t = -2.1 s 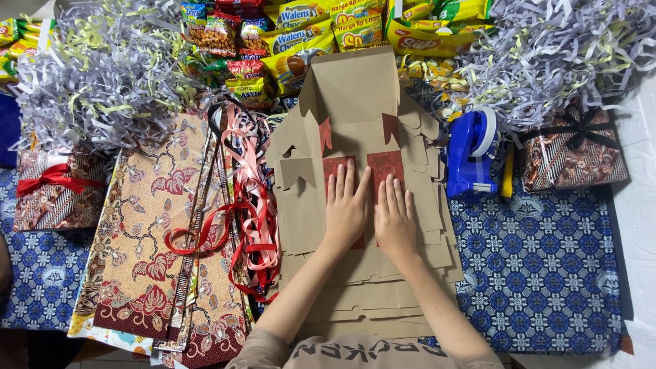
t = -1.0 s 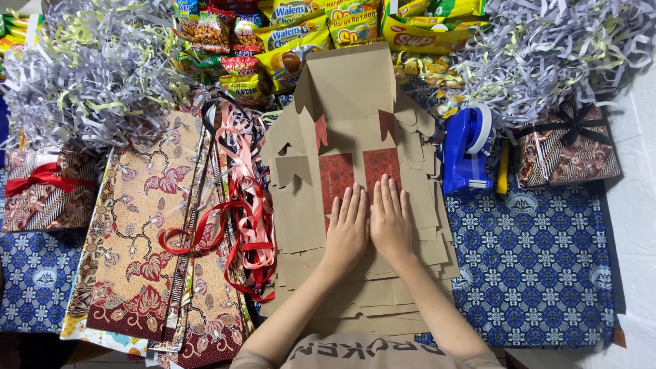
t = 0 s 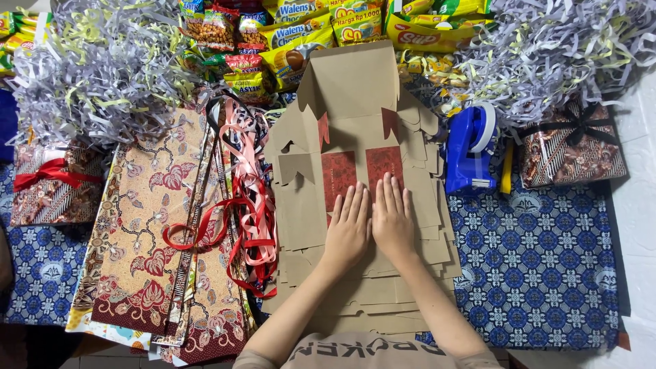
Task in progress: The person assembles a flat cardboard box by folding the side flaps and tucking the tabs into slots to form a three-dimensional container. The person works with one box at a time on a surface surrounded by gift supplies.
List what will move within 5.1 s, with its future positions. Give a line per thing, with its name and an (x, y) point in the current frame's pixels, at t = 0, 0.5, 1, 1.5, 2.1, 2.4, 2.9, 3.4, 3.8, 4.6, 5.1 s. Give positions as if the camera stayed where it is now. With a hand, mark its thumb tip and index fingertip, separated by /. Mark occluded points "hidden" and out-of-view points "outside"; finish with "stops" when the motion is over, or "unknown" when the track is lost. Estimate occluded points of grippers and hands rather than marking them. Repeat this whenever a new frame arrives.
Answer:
brown cardboard box with red flaps: (360, 155) (360, 156) (360, 156) (361, 156) (360, 179) (360, 185) stops
left hand: (371, 220)/(367, 192) (371, 220)/(367, 193) (371, 220)/(368, 193) (348, 182)/(348, 160) (359, 201)/(346, 175) (359, 208)/(346, 182) (359, 208)/(346, 182) (353, 207)/(348, 183) (304, 166)/(293, 148) (357, 147)/(348, 119) (360, 146)/(365, 123)
right hand: (374, 205)/(379, 181) (374, 205)/(379, 182) (374, 205)/(379, 182) (374, 205)/(379, 182) (371, 229)/(378, 205) (398, 196)/(396, 178) (388, 123)/(396, 101) (358, 138)/(375, 114) (358, 139)/(375, 114) (365, 137)/(375, 113) (366, 137)/(375, 113)

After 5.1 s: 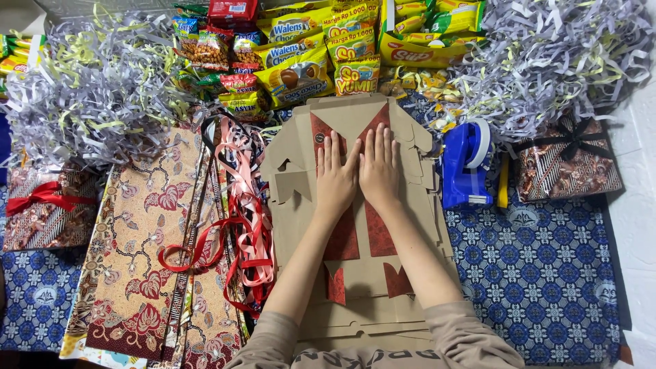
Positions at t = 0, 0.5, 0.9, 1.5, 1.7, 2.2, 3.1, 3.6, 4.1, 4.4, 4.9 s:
left hand: (356, 164)/(361, 142) (358, 164)/(364, 143) (358, 167)/(358, 146) (358, 167)/(360, 148) (355, 164)/(346, 142) (343, 130)/(336, 107) (346, 134)/(332, 109) (346, 135)/(324, 112) (344, 149)/(330, 125) (342, 153)/(332, 133) (343, 155)/(332, 132)
right hand: (362, 155)/(370, 131) (365, 155)/(372, 130) (351, 133)/(345, 112) (362, 125)/(344, 108) (358, 128)/(342, 111) (357, 131)/(343, 111) (350, 126)/(350, 108) (360, 123)/(362, 106) (358, 124)/(361, 105) (359, 124)/(362, 105) (360, 133)/(366, 109)

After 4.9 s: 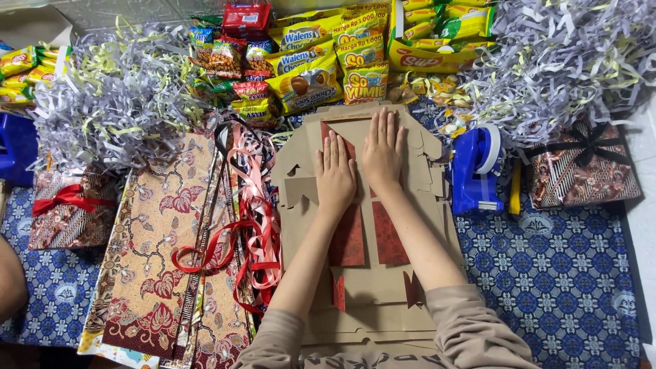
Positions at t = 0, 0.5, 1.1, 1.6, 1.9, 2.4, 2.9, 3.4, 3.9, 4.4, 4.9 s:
brown cardboard box with red flaps: (365, 207) (365, 208) (365, 209) (364, 209) (364, 207) (367, 181) stops
left hand: (351, 159)/(340, 137) (352, 160)/(339, 137) (351, 160)/(339, 138) (351, 160)/(339, 138) (346, 160)/(341, 139) (363, 185)/(357, 164) (365, 187)/(357, 162) (365, 187)/(356, 161) (370, 190)/(356, 161) (367, 194)/(351, 160) (309, 184)/(315, 160)
right hand: (368, 138)/(374, 115) (366, 157)/(371, 134) (369, 182)/(372, 159) (371, 208)/(372, 185) (371, 206)/(373, 182) (373, 181)/(375, 157) (372, 183)/(375, 160) (374, 202)/(376, 180) (373, 221)/(374, 199) stops

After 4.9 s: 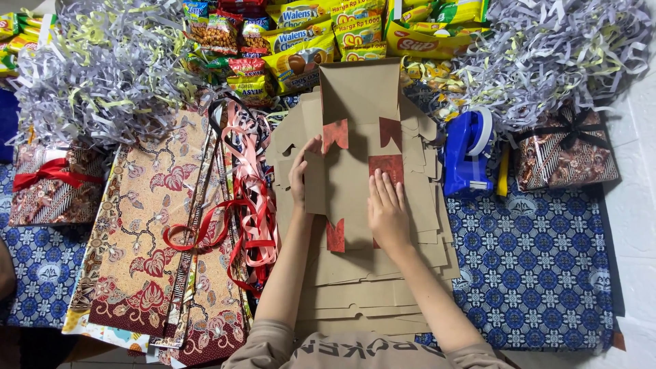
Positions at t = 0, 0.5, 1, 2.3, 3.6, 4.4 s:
brown cardboard box with red flaps: (361, 161) (359, 160) (360, 158) (369, 151) (383, 151) (385, 149)
left hand: (307, 162)/(313, 139) (309, 162)/(312, 139) (309, 162)/(306, 146) (319, 162)/(313, 144) (323, 165)/(318, 151) (331, 167)/(329, 147)
right hand: (370, 200)/(370, 178) (351, 254)/(346, 229) (324, 253)/(338, 234) (342, 217)/(348, 223) (337, 211)/(343, 204) (333, 212)/(348, 196)

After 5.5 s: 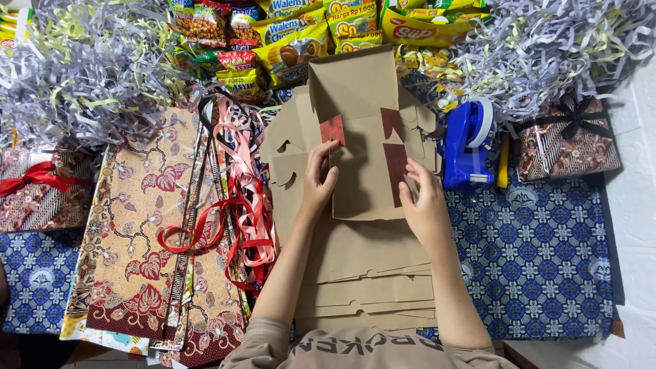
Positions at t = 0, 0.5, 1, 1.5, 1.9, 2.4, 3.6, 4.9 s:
right hand: (403, 187)/(410, 159) (386, 201)/(400, 165) (421, 192)/(430, 171) (437, 198)/(447, 181) (437, 214)/(450, 205) (416, 214)/(409, 209) (430, 184)/(435, 159) (424, 185)/(427, 187)

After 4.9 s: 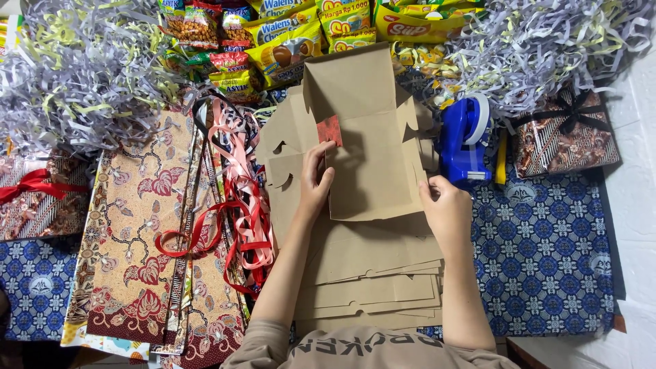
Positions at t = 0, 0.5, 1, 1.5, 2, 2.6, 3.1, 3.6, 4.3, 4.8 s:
brown cardboard box with red flaps: (364, 141) (364, 140) (364, 141) (369, 150) (367, 149) (368, 145) (367, 147) (369, 149) stops
left hand: (333, 168)/(333, 144) (332, 168)/(333, 144) (333, 168)/(333, 144) (336, 177)/(330, 144) (331, 175)/(325, 142) (326, 173)/(326, 140) (327, 172)/(312, 138) (329, 174)/(316, 141) (321, 169)/(317, 147) (332, 197)/(320, 220)
right hand: (421, 184)/(424, 186) (413, 179)/(421, 186) (417, 183)/(421, 181) (423, 174)/(430, 162) (348, 141)/(350, 125) (335, 136)/(338, 134) (338, 160)/(338, 154) (332, 169)/(334, 165) (332, 188)/(333, 182) (337, 193)/(332, 181)

